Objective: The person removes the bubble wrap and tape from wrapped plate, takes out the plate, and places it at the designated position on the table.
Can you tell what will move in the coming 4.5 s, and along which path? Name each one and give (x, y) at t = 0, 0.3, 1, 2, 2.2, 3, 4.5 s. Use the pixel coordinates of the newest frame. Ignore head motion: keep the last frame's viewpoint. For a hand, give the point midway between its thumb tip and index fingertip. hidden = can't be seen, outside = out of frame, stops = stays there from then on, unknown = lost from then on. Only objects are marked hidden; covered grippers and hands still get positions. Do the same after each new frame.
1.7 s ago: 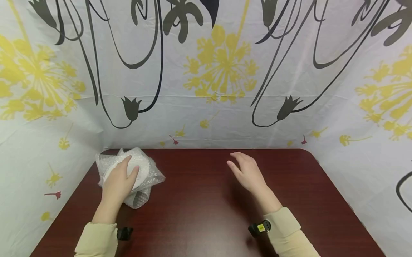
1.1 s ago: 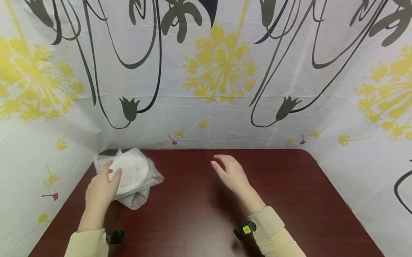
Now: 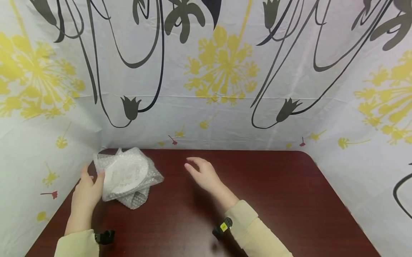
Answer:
left hand: (95, 169) (94, 170) (93, 172) (95, 175) (95, 175) (99, 179) (106, 183)
right hand: (189, 162) (183, 161) (171, 166) (162, 170) (161, 171) (162, 168) (158, 171)

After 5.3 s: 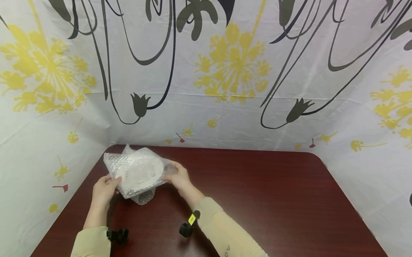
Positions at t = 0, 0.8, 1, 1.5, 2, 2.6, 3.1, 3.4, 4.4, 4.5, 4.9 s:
white plate with red characters: (140, 172) (147, 170) (148, 170) (152, 169) (158, 169) (169, 173) (179, 176) (185, 177) (205, 178) (206, 179) (213, 182)
clear bubble wrap sheet: (141, 173) (147, 170) (148, 170) (152, 169) (159, 170) (170, 173) (180, 176) (186, 177) (206, 179) (207, 180) (214, 183)
left hand: (119, 177) (125, 175) (126, 175) (130, 175) (136, 174) (147, 178) (158, 181) (165, 181) (186, 182) (188, 183) (195, 186)
right hand: (169, 170) (175, 167) (177, 167) (182, 166) (189, 167) (200, 171) (210, 174) (217, 176) (236, 181) (237, 182) (244, 186)

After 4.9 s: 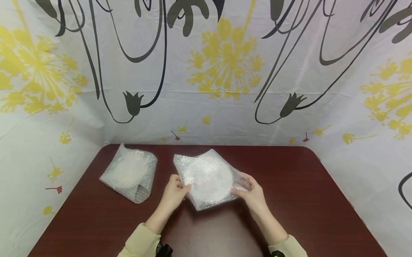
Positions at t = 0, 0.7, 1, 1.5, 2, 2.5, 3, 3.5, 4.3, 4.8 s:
white plate with red characters: (209, 179) (215, 181) (216, 181) stops
clear bubble wrap sheet: (210, 180) (216, 182) stops
left hand: (190, 183) (198, 184) (199, 184) stops
right hand: (239, 182) (245, 185) (246, 184) (247, 186) (248, 186) (248, 187) (247, 187) (248, 186) (250, 172) (244, 168)

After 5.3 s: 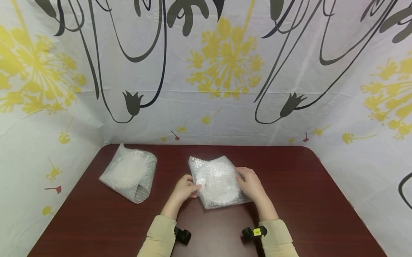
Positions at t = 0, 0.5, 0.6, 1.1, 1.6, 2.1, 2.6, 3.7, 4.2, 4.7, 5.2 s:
right hand: (240, 172) (238, 174) (239, 174) (238, 175) (237, 175) (237, 178) (238, 178) (240, 179) (239, 180) (239, 182) (246, 177)

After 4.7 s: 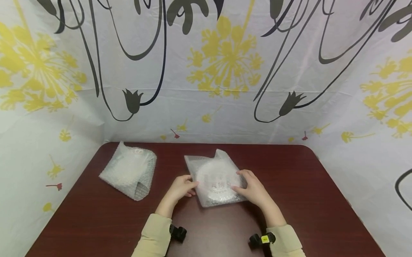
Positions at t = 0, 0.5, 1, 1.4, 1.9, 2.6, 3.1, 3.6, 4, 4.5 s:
left hand: (199, 180) (195, 177) (185, 165) (181, 165) (183, 177) (178, 178) (170, 176) (163, 169) (166, 172) (172, 181)
right hand: (238, 180) (245, 175) (250, 171) (253, 171) (257, 173) (264, 179) (272, 176) (268, 179) (267, 179) (262, 183)

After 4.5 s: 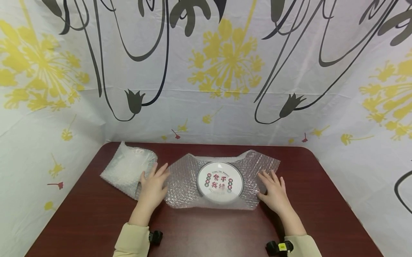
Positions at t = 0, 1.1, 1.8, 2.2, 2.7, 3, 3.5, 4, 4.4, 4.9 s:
left hand: (173, 181) (193, 196) (193, 197) stops
right hand: (262, 184) (255, 193) (255, 194) (256, 194) (257, 196) (257, 196) (258, 186) (256, 181) (252, 183) (249, 184)

